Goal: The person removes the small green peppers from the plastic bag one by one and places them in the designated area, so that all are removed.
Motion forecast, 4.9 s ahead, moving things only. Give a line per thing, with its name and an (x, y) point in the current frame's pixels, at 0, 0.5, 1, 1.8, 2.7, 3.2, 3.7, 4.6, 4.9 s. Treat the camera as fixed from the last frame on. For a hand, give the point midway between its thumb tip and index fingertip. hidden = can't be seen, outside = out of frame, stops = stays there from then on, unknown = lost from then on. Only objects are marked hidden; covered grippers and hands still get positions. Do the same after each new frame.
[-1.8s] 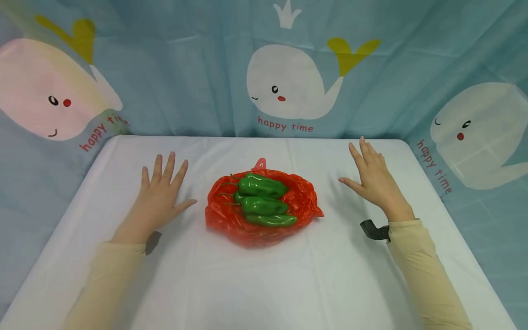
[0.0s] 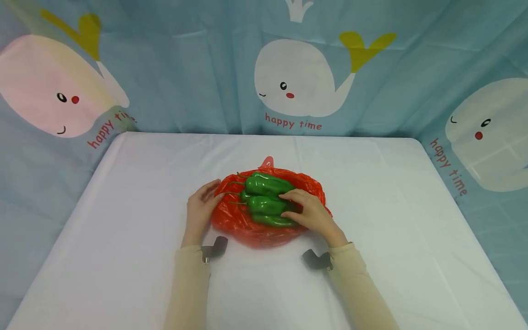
green pepper: (269, 205) (271, 206) (271, 203) (270, 201) (276, 190) (282, 183) (290, 178) (307, 165) (316, 163)
right hand: (275, 208) (278, 210) (278, 207) (278, 205) (284, 196) (292, 190) (298, 186) (316, 177) (323, 175)

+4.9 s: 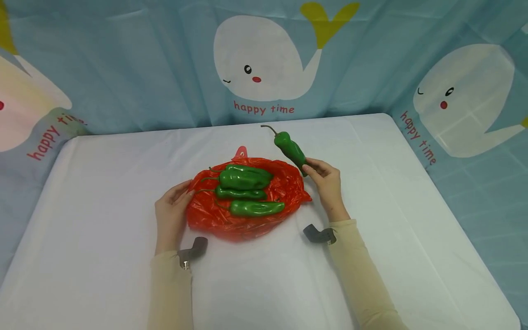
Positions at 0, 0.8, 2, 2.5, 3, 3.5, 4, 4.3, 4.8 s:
green pepper: (291, 151) (309, 152) (311, 162) stops
right hand: (300, 163) (313, 161) (318, 167) (316, 168) (313, 167) (312, 169) (315, 167) (318, 165) (316, 160)

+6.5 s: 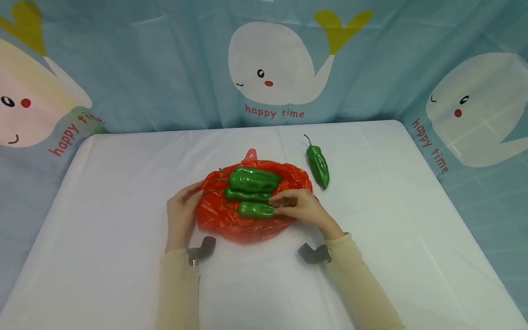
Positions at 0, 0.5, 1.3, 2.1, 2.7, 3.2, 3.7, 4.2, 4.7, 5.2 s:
green pepper: (263, 210) (263, 209) (263, 208) (262, 207) (263, 208) (263, 208) (266, 202) (268, 190) (272, 186) (275, 182)
right hand: (267, 208) (265, 209) (263, 211) (263, 209) (265, 210) (267, 210) (271, 204) (277, 194) (280, 190) (283, 188)

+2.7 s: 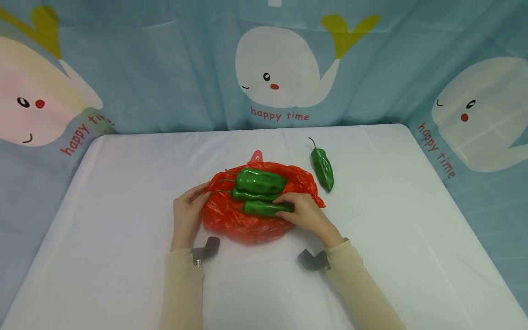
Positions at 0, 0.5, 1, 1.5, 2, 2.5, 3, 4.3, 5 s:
green pepper: (267, 209) (268, 209) (271, 203) (273, 192) (277, 188) (280, 184) (284, 181) (308, 167) (327, 161)
right hand: (269, 211) (272, 211) (276, 205) (282, 195) (284, 192) (288, 189) (293, 187) (315, 174) (333, 169)

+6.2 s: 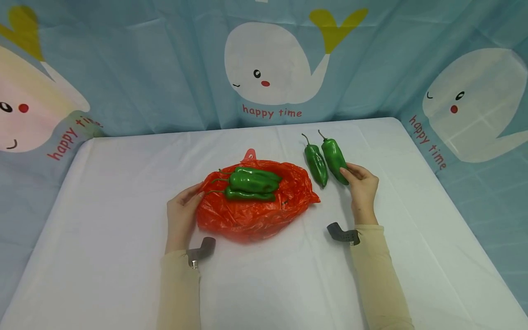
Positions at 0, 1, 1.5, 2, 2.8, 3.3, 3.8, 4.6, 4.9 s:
right hand: (340, 165) (338, 170) (344, 173) (346, 178) (337, 172) (337, 172) (338, 172) (341, 167) (337, 165)

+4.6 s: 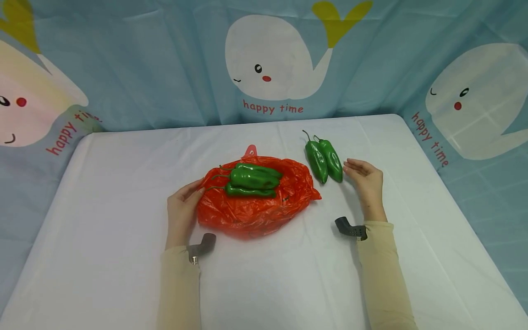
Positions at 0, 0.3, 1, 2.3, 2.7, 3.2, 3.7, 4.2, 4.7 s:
right hand: (343, 164) (339, 163) (320, 164) (282, 175) (268, 177) (261, 181) (257, 185) (257, 184) (258, 181)

